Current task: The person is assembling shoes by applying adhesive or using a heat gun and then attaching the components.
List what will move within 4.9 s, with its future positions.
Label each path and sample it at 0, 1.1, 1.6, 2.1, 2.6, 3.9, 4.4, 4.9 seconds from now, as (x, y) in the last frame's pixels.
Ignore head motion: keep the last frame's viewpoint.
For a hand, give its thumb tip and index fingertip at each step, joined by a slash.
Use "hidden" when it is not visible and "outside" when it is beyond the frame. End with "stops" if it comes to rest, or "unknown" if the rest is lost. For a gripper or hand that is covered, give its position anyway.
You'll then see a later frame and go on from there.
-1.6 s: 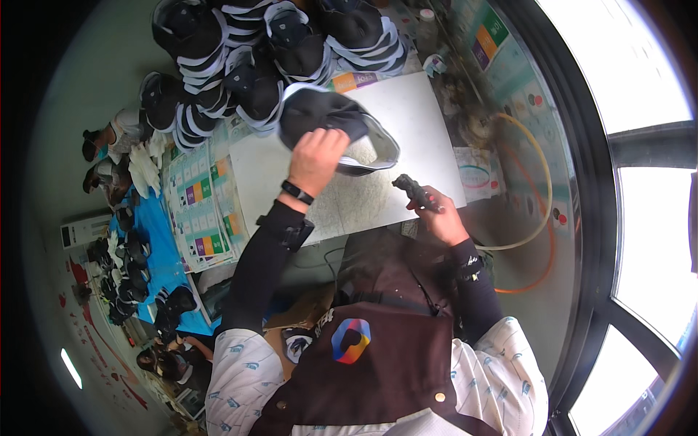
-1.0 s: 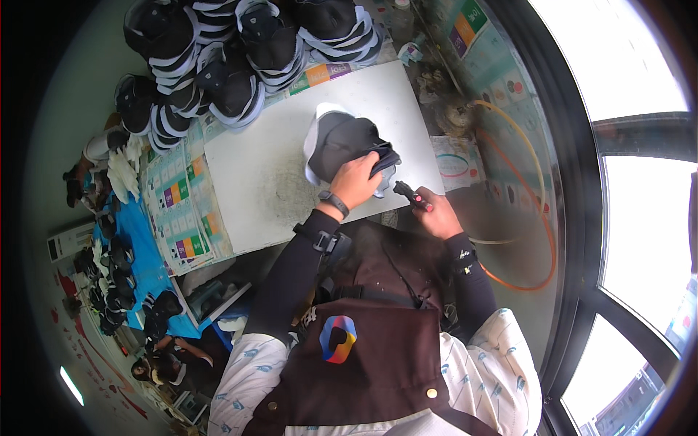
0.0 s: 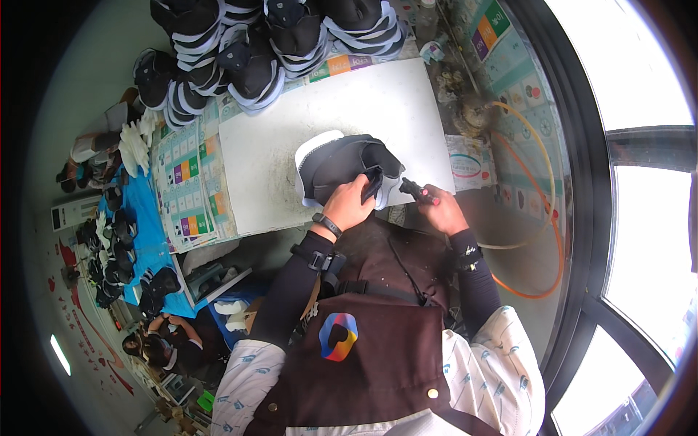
black shoe upper: (342, 167) (342, 170) (341, 168) (341, 160) (333, 145) (326, 170) (331, 152) (331, 158)
spray gun with hoses: (418, 193) (414, 204) (411, 205) (436, 183) (435, 165) (442, 170) (442, 170) (438, 165)
left hand: (373, 192)/(367, 181) (369, 195)/(364, 182) (369, 193)/(363, 180) (367, 180)/(360, 171) (301, 155)/(296, 150) (274, 174)/(280, 161) (280, 167)/(288, 166) (288, 152)/(294, 155)
right hand: (424, 201)/(423, 194) (424, 217)/(422, 208) (421, 219)/(416, 210) (442, 191)/(440, 183) (425, 176)/(436, 151) (379, 144)/(385, 161) (359, 182)/(363, 144) (438, 177)/(444, 162)

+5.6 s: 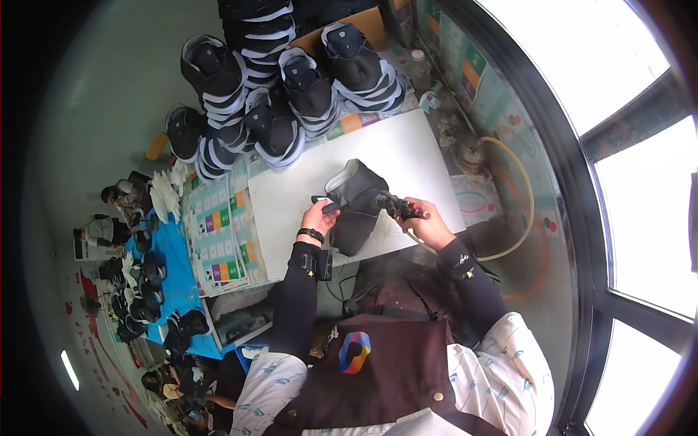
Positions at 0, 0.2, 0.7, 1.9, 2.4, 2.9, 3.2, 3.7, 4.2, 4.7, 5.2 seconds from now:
black shoe upper: (353, 205) (354, 205) (354, 205) (347, 197) (349, 195) (359, 188) (353, 191) (352, 193) (352, 189) (356, 193) (356, 194)
spray gun with hoses: (400, 207) (407, 204) (420, 204) (427, 219) (429, 220) (424, 231) (420, 236) (423, 227) (419, 228) (415, 222) (427, 216)
left hand: (324, 197)/(329, 199) (323, 197)/(329, 199) (323, 197)/(328, 200) (308, 184)/(313, 182) (315, 185)/(318, 180) (331, 177)/(329, 166) (325, 180)/(326, 172) (324, 183)/(323, 175) (328, 179)/(331, 174) stops
right hand: (405, 219)/(400, 212) (411, 219)/(405, 211) (426, 221)/(421, 213) (428, 229)/(428, 222) (436, 234)/(433, 224) (429, 244)/(423, 231) (428, 249)/(421, 236) (432, 239)/(426, 230) (428, 241)/(420, 230) (422, 236)/(415, 226) (430, 231)/(426, 221)

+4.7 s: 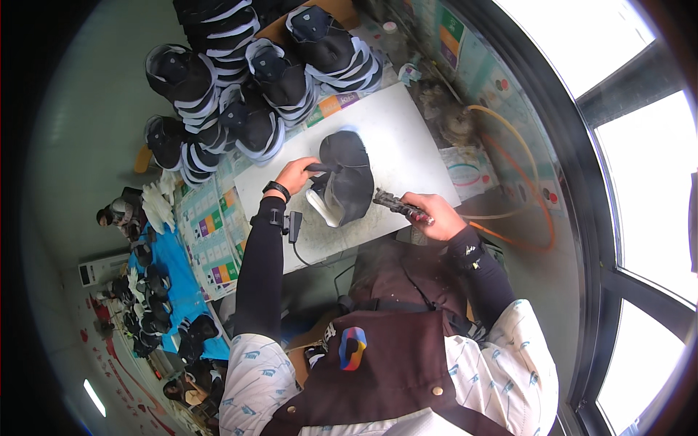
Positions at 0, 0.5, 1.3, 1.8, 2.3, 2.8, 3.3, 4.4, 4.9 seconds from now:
black shoe upper: (342, 178) (343, 179) (309, 197) (235, 270) (205, 303) (214, 359) (207, 352) (216, 357) (216, 357)
spray gun with hoses: (400, 207) (414, 198) (426, 179) (426, 179) (424, 190) hidden hidden hidden hidden
left hand: (314, 168)/(316, 164) (315, 171)/(318, 165) (277, 195)/(279, 190) (239, 277)/(244, 271) (227, 309)/(229, 304) (227, 353)/(229, 351) (218, 343)/(222, 339) (208, 371)/(199, 377) unknown
right hand: (414, 218)/(405, 208) (422, 212)/(417, 201) (435, 190)/(434, 174) (433, 189)/(434, 172) (359, 195)/(353, 185) (318, 216)/(312, 210) (286, 230)/(280, 226) (242, 341)/(217, 334) (221, 329)/(203, 320)

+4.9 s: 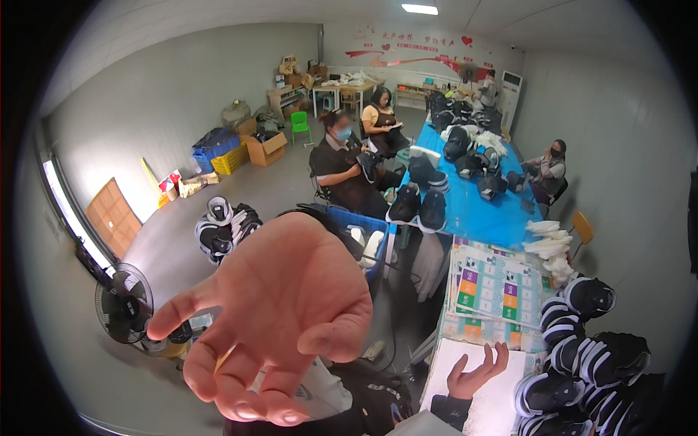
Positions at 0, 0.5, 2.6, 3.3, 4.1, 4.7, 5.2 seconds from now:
stack of black shoe uppers: (543, 395) (543, 395) (548, 405) (520, 401) (531, 406) (528, 393) (513, 363)
black shoe upper: (554, 392) (554, 392) (559, 403) (530, 399) (540, 404) (540, 394) (525, 367)
left hand: (314, 312)/(305, 415) (344, 114)/(321, 92) (355, 310)/(341, 312) (352, 315)/(338, 316) (367, 321)/(351, 321) (400, 293)/(414, 271) (381, 243)/(384, 234)
right hand: (468, 353)/(488, 345) (476, 364)/(495, 357) (561, 402)/(568, 404) (544, 396)/(551, 393) (552, 396)/(560, 394) (553, 386)/(559, 396) (541, 360)/(548, 371)

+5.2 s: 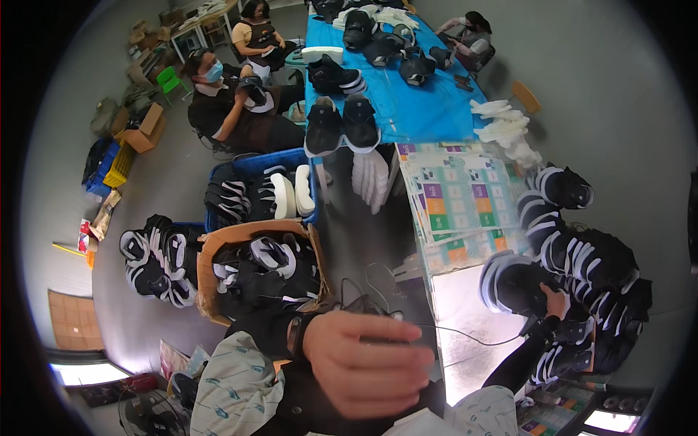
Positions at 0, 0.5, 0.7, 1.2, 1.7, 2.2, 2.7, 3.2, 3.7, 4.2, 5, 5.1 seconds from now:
stack of black shoe uppers: (515, 284) (490, 246) (487, 224) (472, 212) (475, 211) (473, 209) (474, 210) (475, 210) (474, 210) (481, 208) stops
black shoe upper: (527, 286) (503, 239) (498, 213) (488, 196) (489, 199) (486, 199) (486, 200) (487, 199) (485, 200) (508, 179) stops
left hand: (395, 384)/(403, 391) (324, 286)/(319, 270) (319, 280)/(312, 267) (338, 278)/(327, 267) (337, 282)/(325, 273) (334, 286)/(322, 278) (334, 287)/(322, 278) (336, 285)/(324, 276) (251, 238)/(284, 220) (300, 229)/(279, 196) (326, 251)/(328, 242) (326, 251)/(328, 242)
right hand: (545, 284)/(552, 290) (516, 236)/(523, 238) (502, 212)/(512, 214) (483, 195)/(496, 192) (485, 201)/(499, 190) (483, 203)/(497, 191) (486, 202)/(498, 190) (485, 202)/(498, 190) (486, 201)/(498, 189) (442, 203)/(436, 189) (426, 211)/(422, 199) (426, 212)/(422, 200)

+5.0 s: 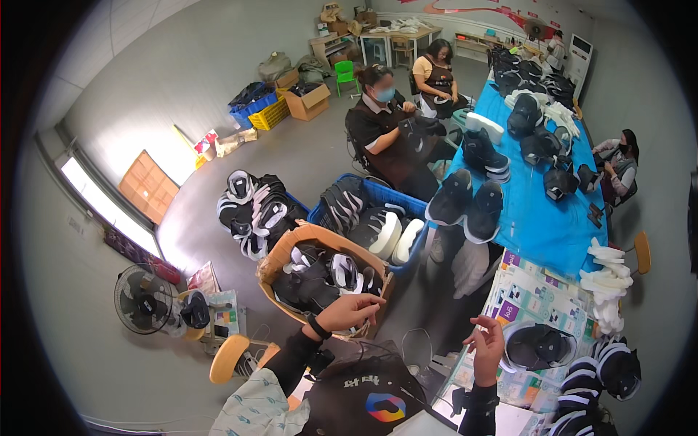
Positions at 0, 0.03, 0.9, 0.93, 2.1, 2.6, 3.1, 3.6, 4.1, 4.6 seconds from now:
black shoe upper: (542, 346) (542, 346) (542, 346) (542, 346) (578, 346) (591, 345) (587, 390) (480, 434) outside outside
left hand: (376, 305)/(385, 300) (377, 305)/(385, 300) (389, 312)/(397, 308) (387, 311)/(394, 307) (473, 357)/(491, 345) (479, 357)/(490, 348) (467, 353)/(473, 346) (449, 379)/(467, 369) (422, 433)/(433, 426) outside
right hand: (478, 327)/(482, 315) (477, 328)/(481, 316) (479, 338)/(481, 331) (476, 334)/(478, 327) (543, 348)/(554, 348) (558, 347)/(566, 349) (566, 425)/(567, 419) (486, 432)/(488, 420) outside outside

